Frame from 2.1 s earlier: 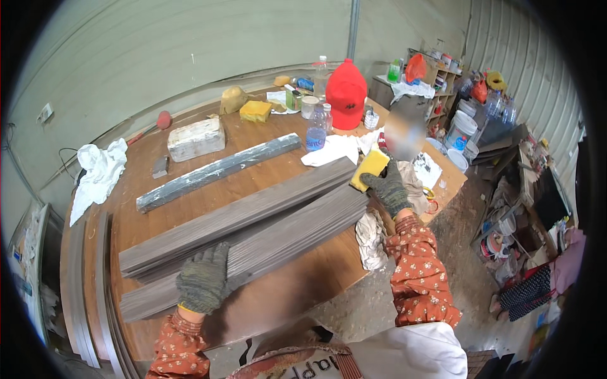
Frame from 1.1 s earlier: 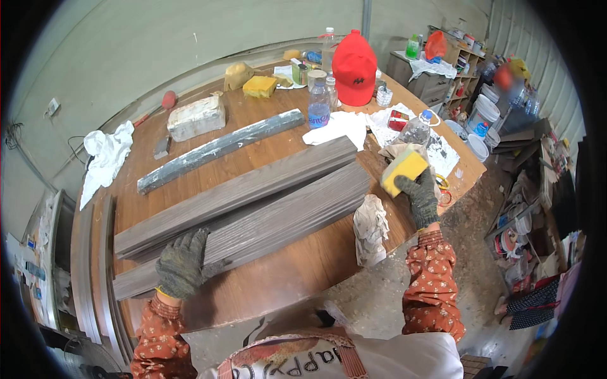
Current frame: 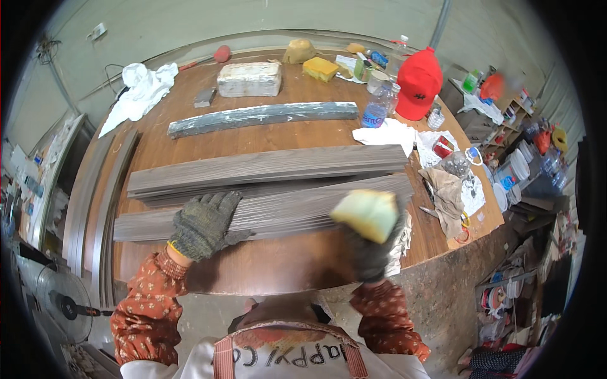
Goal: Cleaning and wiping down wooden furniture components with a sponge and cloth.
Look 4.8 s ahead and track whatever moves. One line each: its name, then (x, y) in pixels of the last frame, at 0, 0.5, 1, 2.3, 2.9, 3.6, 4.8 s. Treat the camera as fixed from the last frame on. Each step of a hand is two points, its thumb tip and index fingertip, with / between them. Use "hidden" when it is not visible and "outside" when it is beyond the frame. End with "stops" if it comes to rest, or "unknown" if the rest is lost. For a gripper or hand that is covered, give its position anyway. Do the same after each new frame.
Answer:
yellow sponge block: (366, 214) (360, 219) (311, 228) (236, 204) (361, 278) (282, 218) (350, 167)
grey wood-grain slat: (267, 210) (113, 185) (105, 206) (98, 215) (113, 177) (105, 191) hidden
left hand: (250, 235)/(237, 195) (124, 220)/(102, 197) (118, 214)/(105, 211) (121, 299)/(97, 274) (122, 195)/(113, 187) (236, 245)/(231, 200) (251, 228)/(241, 190)
right hand: (345, 223)/(393, 196) (339, 237)/(367, 211) (292, 245)/(324, 220) (222, 227)/(248, 193) (334, 294)/(376, 275) (271, 237)/(304, 192) (332, 185)/(376, 143)

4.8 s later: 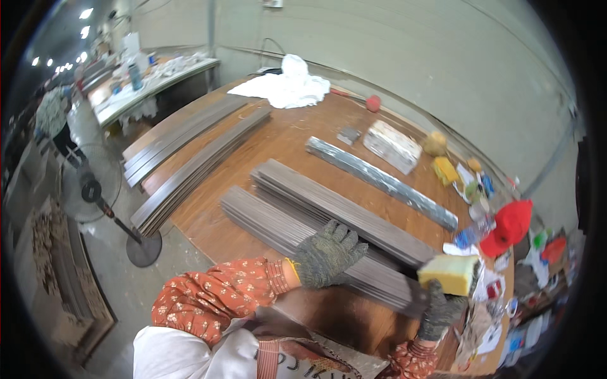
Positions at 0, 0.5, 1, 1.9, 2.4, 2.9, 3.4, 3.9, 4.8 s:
yellow sponge block: (449, 275) (228, 176) (251, 155) (303, 227) (469, 309) (472, 331) (245, 170) (274, 212) (380, 249)
grey wood-grain slat: hidden hidden hidden (368, 266) (365, 277) (353, 266) (373, 278) (246, 186) (209, 157)
left hand: (349, 276)/(364, 243) (350, 288)/(355, 277) (387, 285)/(387, 278) (294, 228)/(325, 208) (330, 273)/(343, 241) (343, 277)/(352, 243) (335, 271)/(341, 248) (234, 196)/(224, 169) (312, 264)/(326, 227)
right hand: (434, 282)/(470, 266) (226, 195)/(233, 153) (251, 173)/(250, 130) (280, 256)/(317, 210) (464, 309)/(478, 305) (468, 325)/(481, 326) (238, 196)/(267, 153) (252, 216)/(271, 173) (353, 252)/(402, 242)

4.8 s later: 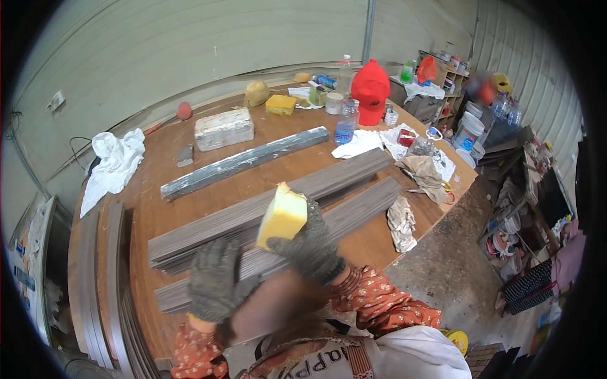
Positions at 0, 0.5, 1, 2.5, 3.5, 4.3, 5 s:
yellow sponge block: (283, 217) (413, 173) (425, 179) (155, 320) (116, 242) (261, 256) (261, 294)
grey wood-grain slat: (261, 260) (293, 245) (274, 253) (109, 330) (109, 330) hidden hidden
grey wood-grain slat: hidden hidden hidden hidden (204, 288) (86, 292) (91, 313)
left hand: (254, 280)/(230, 247) (270, 276)/(245, 248) (277, 269)/(251, 249) (272, 249)/(270, 235) (272, 252)/(262, 241) (36, 269)/(55, 239) (43, 288)/(62, 260)
right hand: (267, 242)/(292, 194) (404, 178)/(416, 167) (421, 181)/(428, 171) (168, 324)/(139, 296) (124, 266)/(112, 222) (254, 276)/(248, 247) (261, 285)/(239, 282)

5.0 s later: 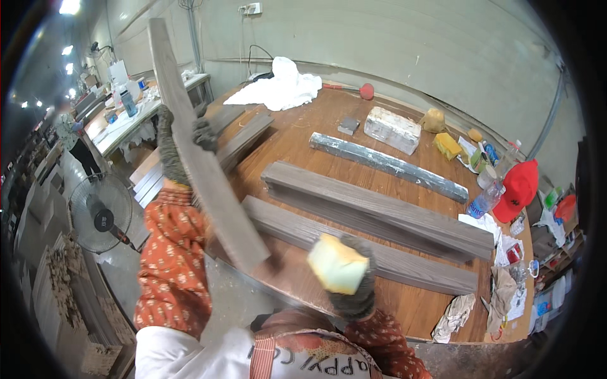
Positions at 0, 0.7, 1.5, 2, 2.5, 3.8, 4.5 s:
yellow sponge block: (338, 263) (341, 262) (339, 256) (328, 263) (407, 282) (486, 303) (464, 259)
grey wood-grain slat: (197, 156) (213, 165) (212, 162) (212, 157) (206, 161) stops
grey wood-grain slat: (379, 258) (379, 258) (379, 258) (379, 258) (403, 260) (410, 268) (324, 234)
left hand: (170, 108)/(208, 108) (207, 184)/(191, 179) (211, 178)/(198, 175) (209, 177)/(195, 160) (360, 271)/(373, 235) (364, 270)/(370, 239) (378, 259)/(381, 237)
right hand: (346, 258)/(332, 241) (321, 269)/(333, 247) (316, 260)/(325, 241) (319, 268)/(338, 246) (396, 284)/(420, 269) (476, 303)/(491, 299) (446, 270)/(471, 254)

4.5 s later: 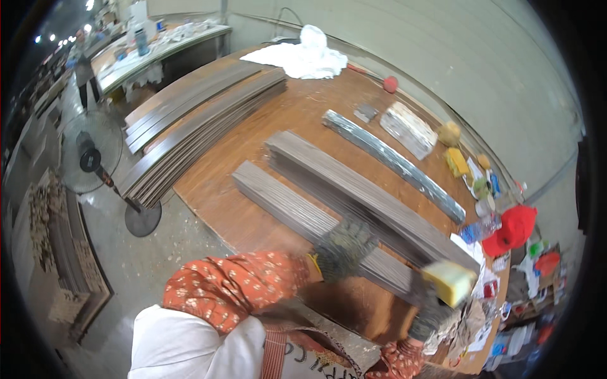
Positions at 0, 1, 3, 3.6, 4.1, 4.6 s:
yellow sponge block: (449, 282) (249, 142) (227, 141) (262, 132) (483, 295) (472, 315)
grey wood-grain slat: (318, 223) (332, 214) hidden hidden hidden hidden
grey wood-grain slat: hidden hidden (321, 229) (332, 235) (329, 239) (389, 272)
left hand: (365, 260)/(374, 238) (391, 218)/(372, 198) (352, 261)/(343, 236) (388, 251)/(388, 227) (372, 276)/(375, 246) (371, 280)/(379, 248)
right hand: (428, 288)/(456, 279) (256, 168)/(278, 118) (231, 161)/(224, 123) (257, 155)/(269, 109) (477, 291)/(489, 286) (468, 313)/(476, 313)

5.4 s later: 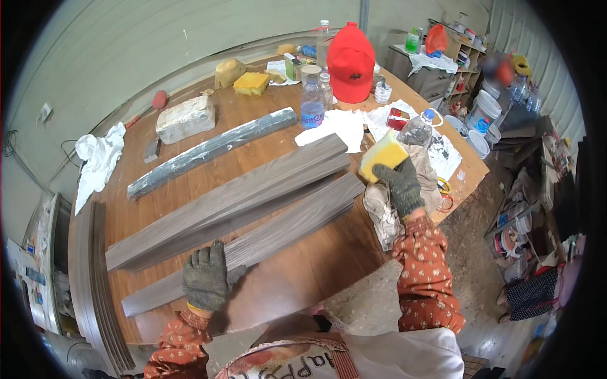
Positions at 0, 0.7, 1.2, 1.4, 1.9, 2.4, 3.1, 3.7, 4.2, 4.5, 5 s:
yellow sponge block: (383, 157) (380, 163) (127, 280) (115, 303) (120, 304) (73, 239) (215, 222) (199, 250) (382, 186) (381, 180) (388, 186)
grey wood-grain slat: (256, 243) (209, 263) (160, 290) (249, 247) (185, 280) (129, 321) (96, 297) (84, 285) stops
left hand: (241, 267)/(217, 242) (222, 277)/(197, 250) (223, 265)/(214, 251) (225, 264)/(219, 250) (226, 260)/(226, 244) (169, 301)/(151, 288) (109, 309)/(102, 315) (181, 297)/(161, 268) (218, 287)/(196, 259) (218, 286)/(197, 260) (226, 281)/(203, 254)
right hand: (373, 168)/(381, 153) (371, 173)/(393, 147) (138, 301)/(122, 265) (128, 311)/(106, 285) (126, 299)/(106, 285) (100, 280)/(81, 226) (198, 254)/(236, 196) (192, 272)/(200, 233) (365, 194)/(387, 178) (367, 189)/(385, 171) (372, 195)/(398, 173)

